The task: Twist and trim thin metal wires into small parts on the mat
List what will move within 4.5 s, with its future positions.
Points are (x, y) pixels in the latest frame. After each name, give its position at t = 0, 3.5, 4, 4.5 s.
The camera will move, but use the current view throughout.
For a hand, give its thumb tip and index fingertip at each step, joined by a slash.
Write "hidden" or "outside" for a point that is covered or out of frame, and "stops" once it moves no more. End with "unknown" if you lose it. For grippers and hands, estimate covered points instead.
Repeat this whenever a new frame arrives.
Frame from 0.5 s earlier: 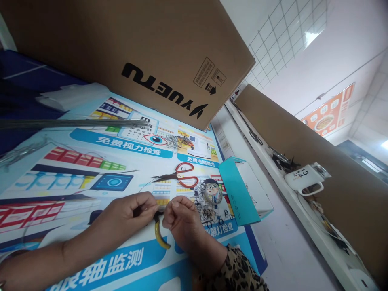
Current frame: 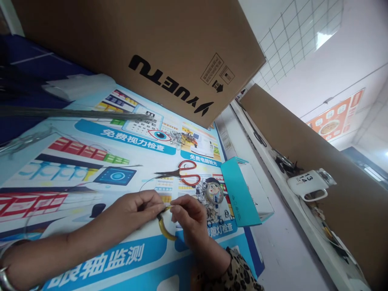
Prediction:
thin wire with pink bead: (166, 206) (146, 209) (145, 209) (158, 208)
left hand: (167, 203)/(153, 216) (162, 212)/(156, 218) (160, 210)/(154, 218) (163, 206)/(151, 217)
right hand: (174, 207)/(170, 207) (220, 196)/(219, 195) (223, 197)/(222, 199) (193, 196)/(193, 203)

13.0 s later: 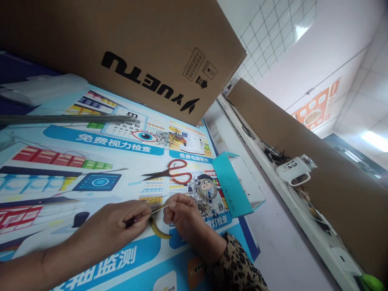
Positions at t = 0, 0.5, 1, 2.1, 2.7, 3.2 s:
right hand: (169, 203)/(169, 208) (170, 202)/(168, 206) (171, 204)/(167, 209) (182, 200)/(179, 209) stops

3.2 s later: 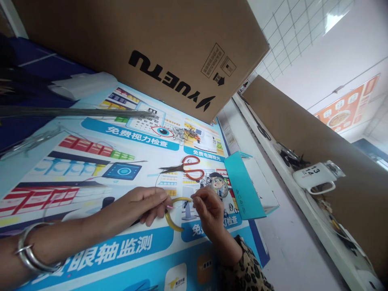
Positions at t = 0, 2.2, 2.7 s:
thin wire with pink bead: (169, 201) (157, 206) (156, 206)
left hand: (168, 191)/(168, 207) (171, 210)/(165, 218) (170, 211)/(166, 216)
right hand: (196, 198)/(193, 204) (226, 190)/(225, 189) (229, 189)/(228, 190)

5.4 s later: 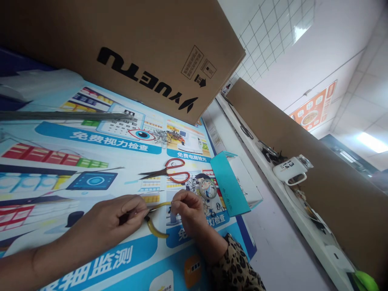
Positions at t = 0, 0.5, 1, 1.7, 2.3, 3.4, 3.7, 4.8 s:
thin wire with pink bead: (152, 209) (151, 209) (151, 211) (150, 211) (150, 211) (152, 207) (146, 192) (133, 198)
right hand: (172, 204)/(175, 208) (172, 204)/(174, 208) (173, 205)/(174, 210) (174, 203)/(172, 208) (174, 204)/(173, 208) (160, 204)/(155, 205) (171, 188)/(162, 193) (157, 186)/(154, 186)

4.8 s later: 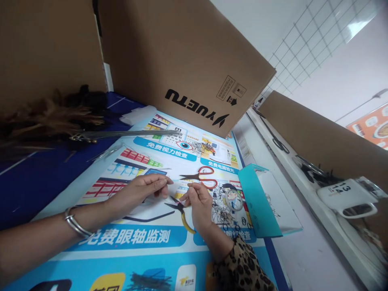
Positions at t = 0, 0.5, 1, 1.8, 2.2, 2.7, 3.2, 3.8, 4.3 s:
yellow-handled pliers: (182, 210) (182, 210) (182, 210) (181, 204) (184, 194) (196, 190) (194, 194) (190, 199) (183, 216)
thin wire with pink bead: (174, 192) (181, 198) (179, 194) (160, 177) (161, 177) (157, 188) (154, 192) (150, 197) (141, 201)
left hand: (169, 179)/(172, 185) (175, 201)/(182, 205) (172, 190)/(175, 196) (161, 165)/(162, 174) (160, 164)/(160, 178) (158, 164)/(159, 176) (159, 165)/(157, 178) (156, 163)/(156, 173) (162, 171)/(162, 182)
right hand: (190, 186)/(188, 186) (192, 190)/(188, 190) (200, 190)/(192, 192) (188, 217)/(186, 205) (189, 209)/(187, 201) (195, 197)/(189, 196) (192, 201)/(190, 199) (188, 206)/(187, 209) (183, 221)/(177, 228)

